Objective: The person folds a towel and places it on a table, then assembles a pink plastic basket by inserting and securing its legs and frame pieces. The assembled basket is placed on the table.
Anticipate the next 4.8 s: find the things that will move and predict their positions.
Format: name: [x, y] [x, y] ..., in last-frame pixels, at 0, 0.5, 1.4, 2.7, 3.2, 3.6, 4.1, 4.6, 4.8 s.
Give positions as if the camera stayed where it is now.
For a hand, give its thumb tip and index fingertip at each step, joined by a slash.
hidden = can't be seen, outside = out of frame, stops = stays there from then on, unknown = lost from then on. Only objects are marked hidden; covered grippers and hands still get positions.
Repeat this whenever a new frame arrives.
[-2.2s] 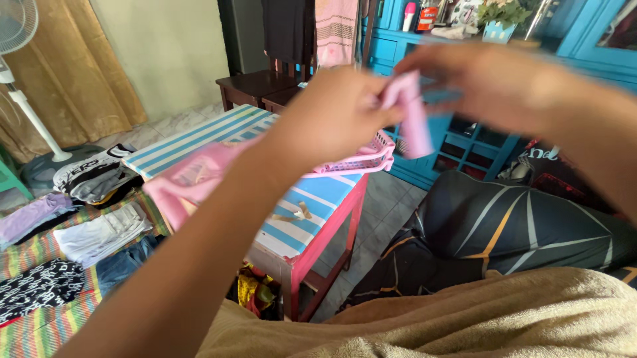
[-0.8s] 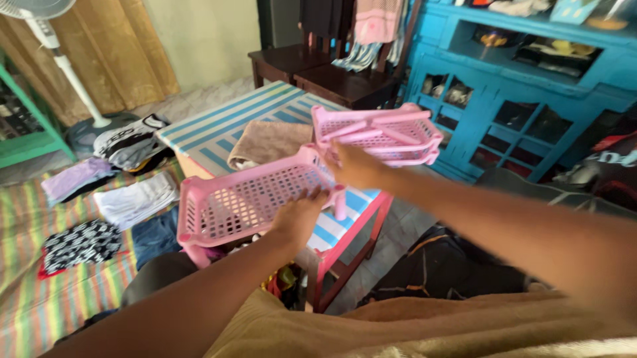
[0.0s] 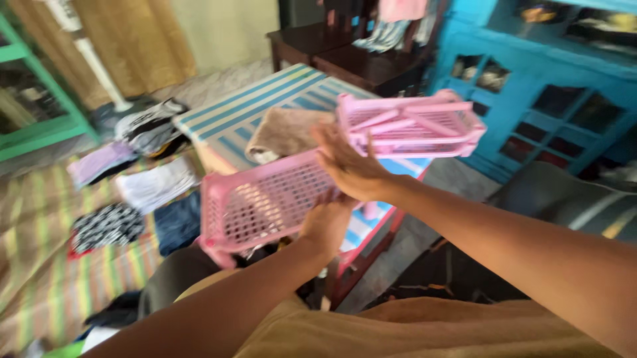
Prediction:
pink perforated basket tray: [271, 202] [363, 144] [503, 269] [574, 313] outside outside outside [418, 103] [325, 101]
short pink plastic leg: [370, 209] [399, 190] [594, 65] outside outside outside outside [530, 245] [368, 211]
left hand: [340, 222]/[353, 197] [393, 151]/[393, 125] outside outside/[590, 8] outside outside outside outside outside
right hand: [317, 162]/[310, 132] [423, 117]/[423, 125] outside outside outside outside outside [577, 304]/[502, 268] [503, 126]/[463, 214]

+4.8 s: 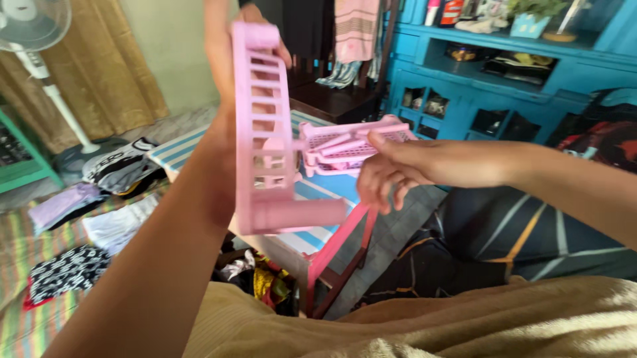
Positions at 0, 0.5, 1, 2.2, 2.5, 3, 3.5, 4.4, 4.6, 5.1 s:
pink perforated basket tray: [264, 129] [239, 132] [251, 139] [385, 192] [389, 206] [378, 207] [391, 211] [396, 164] [385, 164] [393, 192]
short pink plastic leg: [307, 214] [279, 206] [277, 218] [449, 340] [456, 341] [424, 339] [446, 353] [418, 224] [405, 228] [406, 225]
short pink plastic leg: hidden [281, 183] [296, 192] [472, 73] [457, 79] [461, 84] [460, 95] [470, 51] [452, 70] [446, 92]
left hand: [236, 10]/[259, 19] [223, 40]/[215, 19] [258, 50]/[244, 25] [438, 2]/[460, 21] outside outside/[530, 0] outside [434, 13]/[420, 76] [412, 45]/[411, 99] [405, 72]/[415, 110]
right hand: [375, 135]/[369, 203] [316, 189]/[302, 175] [297, 199]/[297, 189] [459, 94]/[446, 53] [448, 97]/[440, 58] [444, 90]/[428, 93] [437, 96]/[423, 117] [450, 51]/[442, 72] [436, 73]/[424, 76] [431, 95]/[431, 92]

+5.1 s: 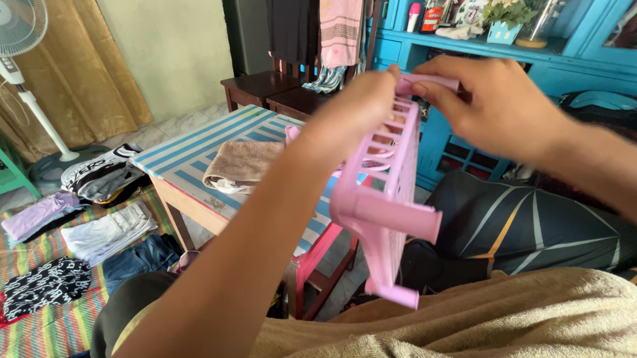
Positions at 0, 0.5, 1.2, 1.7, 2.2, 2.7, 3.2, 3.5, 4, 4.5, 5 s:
pink perforated basket tray: [383, 184] [383, 182] [375, 188] [389, 149] [379, 131] [404, 115] [344, 101] [374, 122] [330, 127] [232, 154] [241, 137]
short pink plastic leg: [396, 216] [382, 240] [383, 241] [391, 191] [420, 100] [434, 105] [445, 160] [449, 182] [416, 171] [264, 209] [234, 186]
short pink plastic leg: [431, 84] [427, 95] [430, 103] [436, 72] [418, 9] outside hidden hidden hidden hidden hidden
left hand: [392, 69]/[403, 106] [400, 108]/[393, 79] [394, 97]/[386, 101] [398, 85]/[395, 121] [371, 26]/[387, 46] [390, 19]/[414, 49] [440, 128]/[433, 117] [356, 54]/[337, 52] [235, 87]/[265, 110] [180, 120]/[182, 130] [195, 141]/[177, 146]
right hand: [417, 88]/[417, 86] [430, 102]/[432, 125] [416, 121]/[443, 117] [428, 88]/[438, 98] [427, 119]/[430, 128] [424, 127]/[425, 142] [466, 59]/[433, 85] [464, 96]/[435, 110] [420, 108]/[398, 117] [291, 164]/[289, 166] [260, 160]/[261, 163]

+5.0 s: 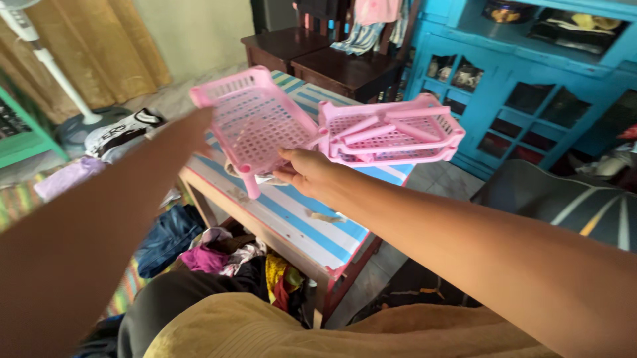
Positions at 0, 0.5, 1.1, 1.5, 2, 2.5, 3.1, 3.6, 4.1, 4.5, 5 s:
pink perforated basket tray: [259, 121] [259, 143] [247, 141] [247, 141] [247, 141] [247, 141] [247, 141] [247, 141] [246, 144] [261, 75] [405, 59]
short pink plastic leg: [251, 185] [242, 196] [237, 199] [234, 201] hidden hidden hidden hidden [216, 203] [184, 151] [315, 100]
short pink plastic leg: hidden [314, 171] [312, 175] [310, 178] [310, 178] [310, 178] [310, 178] [310, 178] [299, 178] [306, 167] [432, 153]
long pink plastic rod: [418, 112] [418, 112] [418, 112] [418, 112] [418, 112] [400, 136] [399, 117] [446, 95] [403, 137] [386, 96] [533, 77]
stacked pink basket trays: [390, 132] [390, 132] [396, 138] [407, 159] [396, 155] [385, 170] stops
left hand: [207, 122]/[188, 127] [296, 119]/[281, 103] [359, 174]/[357, 160] [376, 200]/[368, 188] [371, 168]/[340, 145] [352, 135]/[348, 146] [359, 126]/[359, 141] [292, 129]/[280, 126] [215, 166]/[216, 170] [205, 96]/[214, 108] [220, 41]/[263, 73]
right hand: [281, 150]/[281, 152] [330, 164]/[325, 175] [439, 198]/[429, 204] [417, 169]/[413, 175] [410, 160]/[404, 168] [405, 149]/[404, 129] [397, 121]/[399, 109] [421, 90]/[416, 100] [379, 125]/[380, 137] [353, 85]/[356, 104] [461, 73]/[461, 82]

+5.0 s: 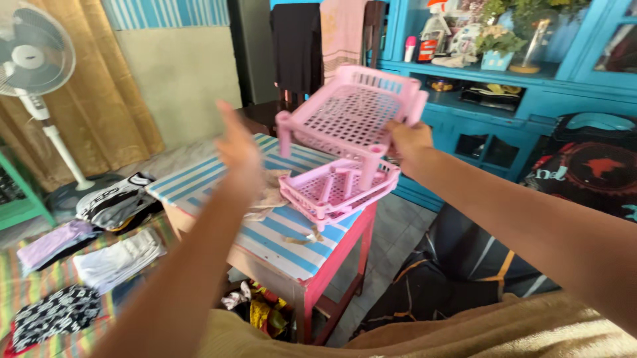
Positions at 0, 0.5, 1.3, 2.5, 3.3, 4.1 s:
pink perforated basket tray: [350, 114] [368, 105] [401, 96] [380, 108] [399, 134] [379, 137]
short pink plastic leg: [285, 140] [287, 123] [340, 59] [374, 44] [403, 56] [368, 71]
short pink plastic leg: [368, 173] [362, 176] hidden [352, 134] [354, 147] [349, 164]
long pink plastic rod: [410, 119] [440, 116] [468, 124] [421, 142] [426, 166] [408, 156]
left hand: [222, 106]/[250, 126] [334, 115]/[356, 131] [358, 91]/[370, 108] [356, 60]/[357, 98] [359, 44]/[405, 72] [339, 85]/[375, 91]
right hand: [389, 122]/[391, 128] [399, 122]/[403, 129] [424, 144]/[416, 136] [410, 159]/[407, 150] [420, 184]/[438, 191] [403, 185]/[397, 177]

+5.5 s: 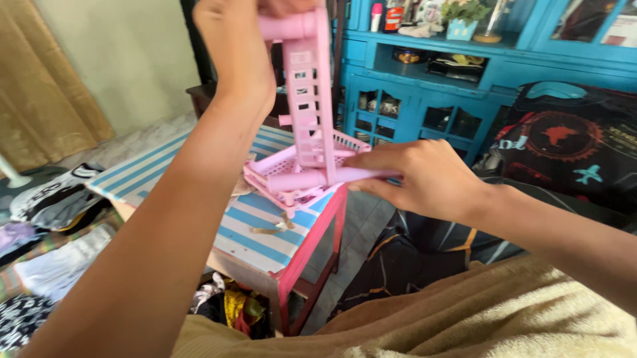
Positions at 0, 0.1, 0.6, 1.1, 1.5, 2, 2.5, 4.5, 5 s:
pink perforated basket tray: [309, 104] [310, 100] [336, 108] [381, 98] [389, 76] [399, 84] [443, 92] [230, 96] [307, 80]
short pink plastic leg: [279, 27] [280, 34] [327, 45] [360, 61] [334, 74] [336, 107] [381, 133] [188, 153] [264, 133]
short pink plastic leg: [294, 181] [295, 178] [311, 178] [356, 178] [377, 166] [396, 179] [452, 189] [280, 164] [341, 166]
long pink plastic rod: [370, 174] [368, 172] [381, 180] [422, 181] [439, 167] [454, 176] [515, 179] [338, 121] [415, 131]
long pink plastic rod: hidden hidden hidden hidden hidden hidden hidden [343, 104] [375, 70]
left hand: outside/[286, 17] outside/[247, 19] outside/[281, 32] outside/[307, 57] [256, 12]/[285, 69] [364, 51]/[372, 82] [419, 60]/[417, 98] [175, 66]/[201, 99] [267, 50]/[278, 87]
right hand: [359, 190]/[352, 166] [354, 185]/[348, 163] [375, 169]/[369, 167] [411, 196]/[401, 180] [435, 181]/[420, 163] [452, 191]/[440, 174] [514, 193]/[503, 178] [377, 85]/[366, 86] [409, 59]/[387, 53]

